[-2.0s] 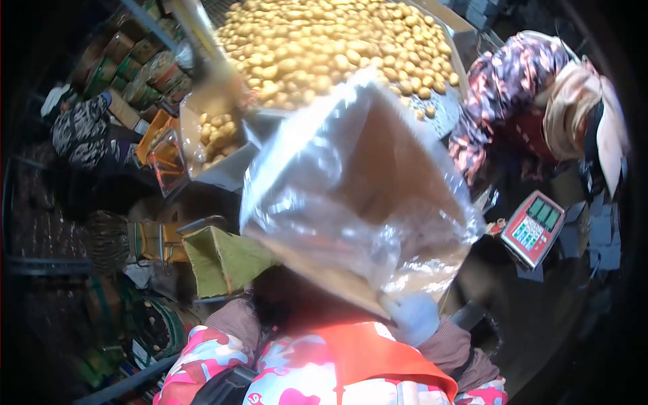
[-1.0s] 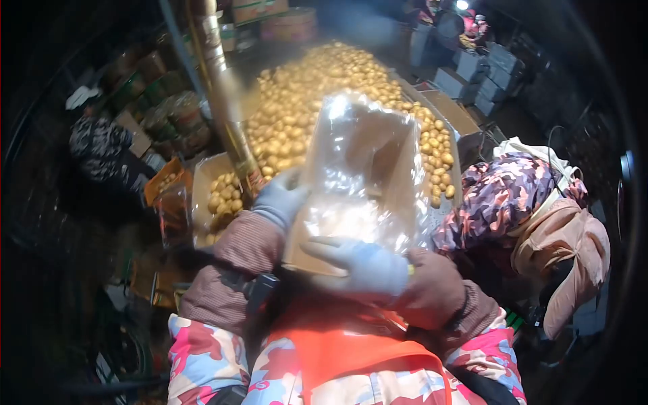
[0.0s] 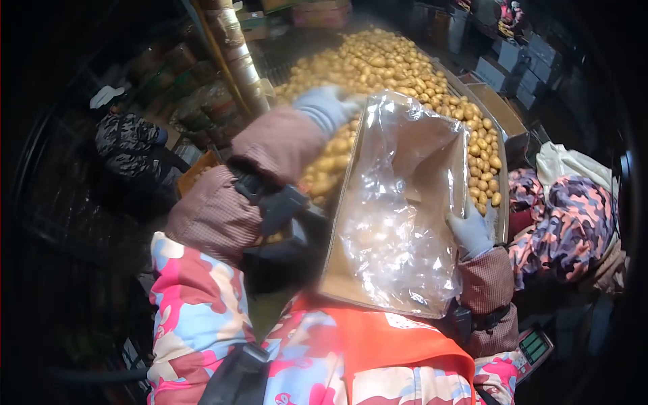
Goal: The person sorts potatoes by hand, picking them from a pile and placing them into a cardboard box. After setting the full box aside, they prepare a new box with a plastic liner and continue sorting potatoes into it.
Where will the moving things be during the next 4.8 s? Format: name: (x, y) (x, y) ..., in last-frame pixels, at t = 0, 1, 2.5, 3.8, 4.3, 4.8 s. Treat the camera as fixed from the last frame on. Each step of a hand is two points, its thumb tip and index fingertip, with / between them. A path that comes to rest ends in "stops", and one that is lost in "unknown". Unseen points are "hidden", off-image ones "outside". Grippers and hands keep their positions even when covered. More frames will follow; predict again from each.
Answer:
plastic-lined cardboard box: (400, 202) (402, 150) (382, 146) (381, 165) (403, 178) (455, 304)
small yellow potato: hidden hidden hidden (305, 244) (320, 241) (353, 239)
left hand: (357, 98)/(338, 93) (317, 129)/(315, 121) (337, 230)/(350, 221) (239, 226)/(237, 204) (253, 196)/(267, 200) (311, 187)/(328, 192)
right hand: (449, 217)/(460, 195) (450, 165)/(453, 152) (404, 248)/(412, 228) (466, 181)/(473, 179) (498, 207)/(505, 204) (533, 329)/(534, 316)

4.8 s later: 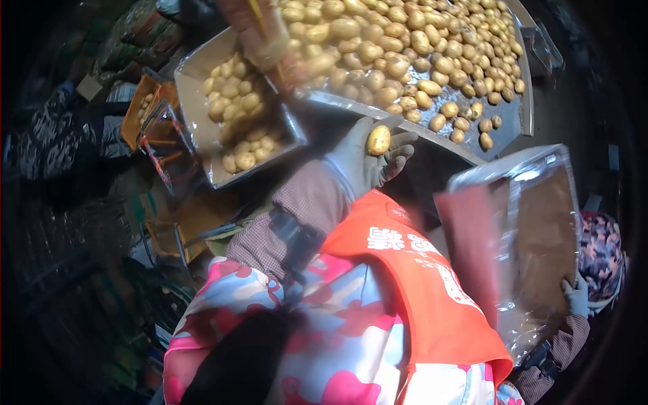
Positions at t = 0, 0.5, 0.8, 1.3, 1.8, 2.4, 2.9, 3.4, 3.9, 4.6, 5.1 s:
plastic-lined cardboard box: (516, 248) (470, 234) (484, 205) (479, 183) (516, 162) stops
small yellow potato: (379, 140) (402, 154) (431, 182) (474, 175) hidden hidden hidden hidden hidden hidden hidden
handful of potatoes: hidden hidden hidden hidden hidden hidden (409, 106) (386, 110) (331, 143) (211, 137) (145, 141)
oval yellow potato: hidden hidden hidden hidden hidden hidden hidden hidden (314, 53) (290, 129) hidden
left hand: (374, 116)/(401, 122) (428, 135)/(442, 136) (490, 160)/(486, 160) (460, 115)/(460, 93) (444, 107)/(440, 85) (452, 103)/(449, 91) (394, 73)/(416, 80) (370, 82)/(393, 86) (297, 125)/(325, 103) (201, 160)/(214, 149) (207, 125)/(223, 124)
right hand: (564, 284)/(565, 272) (503, 265)/(505, 256) (493, 233)/(498, 225) (467, 209)/(470, 203) (499, 80)/(506, 68) (465, 37)/(468, 23) (444, 29)/(434, 8) (360, 32)/(349, 11) (336, 73)/(321, 53) (296, 147)/(278, 120) (373, 135)/(361, 108)

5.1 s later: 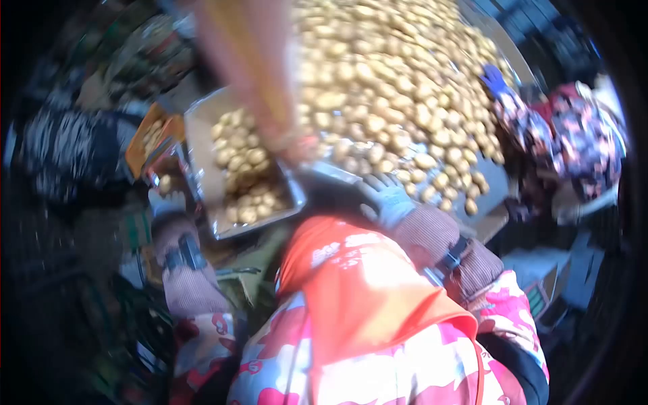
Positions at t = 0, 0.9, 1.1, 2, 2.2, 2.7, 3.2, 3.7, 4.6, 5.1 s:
handful of potatoes: hidden (398, 134) (358, 176) (349, 170) (333, 186) (287, 217) (260, 259) hidden hidden hidden
left hand: (226, 181)/(240, 182) (376, 157)/(389, 161) (359, 152)/(366, 153) (334, 143)/(351, 141) (305, 163)/(332, 154) (262, 209)/(276, 190) (242, 257)/(241, 245) (128, 262)/(130, 246) (405, 154)/(408, 166) (435, 159)/(437, 166)
right hand: (368, 207)/(361, 183) (396, 142)/(396, 114) (402, 124)/(397, 112) (368, 105)/(359, 97) (331, 74)/(333, 56) (347, 80)/(338, 86) (295, 219)/(270, 200) (352, 187)/(339, 172) (474, 163)/(479, 154) (461, 140)/(465, 141)

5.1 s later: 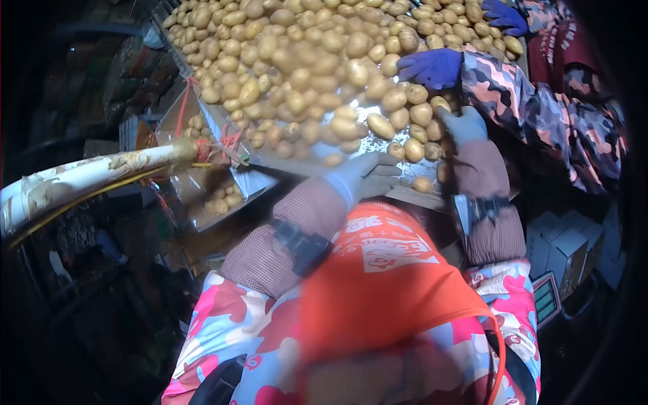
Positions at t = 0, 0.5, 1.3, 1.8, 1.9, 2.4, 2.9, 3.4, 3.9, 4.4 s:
handful of potatoes: hidden (342, 182) (233, 226) (185, 246) (163, 256) hidden hidden hidden hidden hidden
left hand: (381, 152)/(394, 157) (347, 182)/(359, 178) (213, 219)/(236, 203) (160, 258)/(160, 251) (156, 248)/(157, 241) (265, 124)/(262, 123) (281, 128)/(271, 119) (145, 185)/(150, 177) (320, 119)/(337, 132) (340, 95)/(353, 110)
right hand: (434, 111)/(447, 109) (419, 114)/(421, 110) (280, 204)/(262, 182) (326, 187)/(306, 164) (326, 185)/(307, 164) (367, 175)/(365, 151) (372, 173)/(370, 146) (373, 176)/(371, 150) (443, 141)/(452, 119) (473, 70)/(477, 54)

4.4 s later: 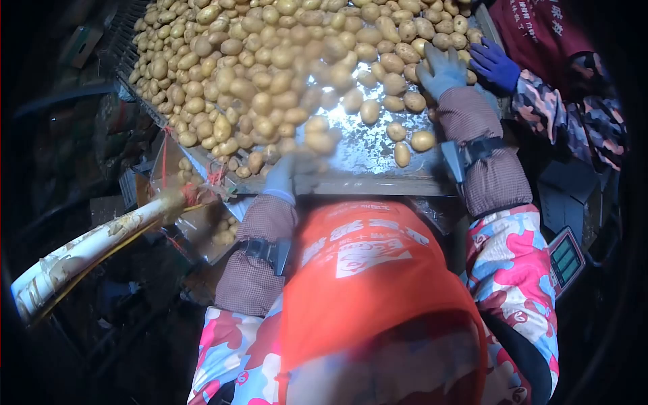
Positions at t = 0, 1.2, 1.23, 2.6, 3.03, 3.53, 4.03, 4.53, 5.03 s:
long brownish potato: hidden (290, 185) (283, 190) (290, 193) (245, 237) (201, 276) hidden hidden hidden
left hand: (291, 149)/(309, 155) (276, 162)/(304, 162) (275, 167)/(297, 169) (267, 177)/(285, 163) (221, 225)/(233, 211) (186, 274)/(186, 264) (222, 226)/(233, 218) (293, 154)/(310, 157) (287, 148)/(307, 153)
right hand: (427, 71)/(428, 50) (333, 72)/(333, 46) (331, 62)/(333, 33) (298, 168)/(283, 146) (303, 153)/(291, 134) (300, 178)/(289, 163) (296, 192)/(288, 175) (414, 139)/(415, 132) (376, 73)/(376, 51)

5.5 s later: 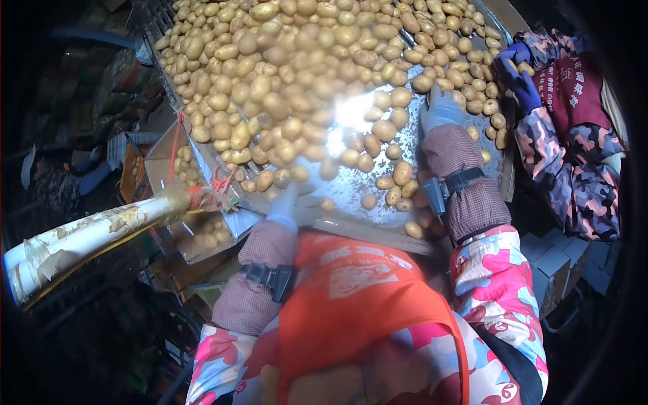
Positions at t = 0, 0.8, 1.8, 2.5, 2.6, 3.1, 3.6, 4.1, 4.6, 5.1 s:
handful of potatoes: hidden (330, 211) (236, 269) (180, 277) (162, 287) hidden hidden hidden hidden hidden
handful of potatoes: hidden hidden hidden hidden hidden hidden hidden hidden (350, 201) (326, 204)
left hand: (297, 179)/(314, 189) (337, 202)/(344, 191) (212, 250)/(234, 240) (179, 270)/(177, 267) (165, 285)/(163, 285) (245, 235)/(262, 236) (315, 180)/(329, 190) (317, 177)/(333, 188) (364, 195)/(364, 188) (317, 177)/(338, 183)
right hand: (423, 102)/(434, 81) (438, 101)/(443, 84) (345, 215)/(337, 196) (359, 204)/(354, 188) (360, 205)/(356, 189) (383, 215)/(393, 192) (486, 180)/(493, 171) (453, 182)/(463, 162) (381, 162)/(378, 147) (373, 171)/(369, 144)

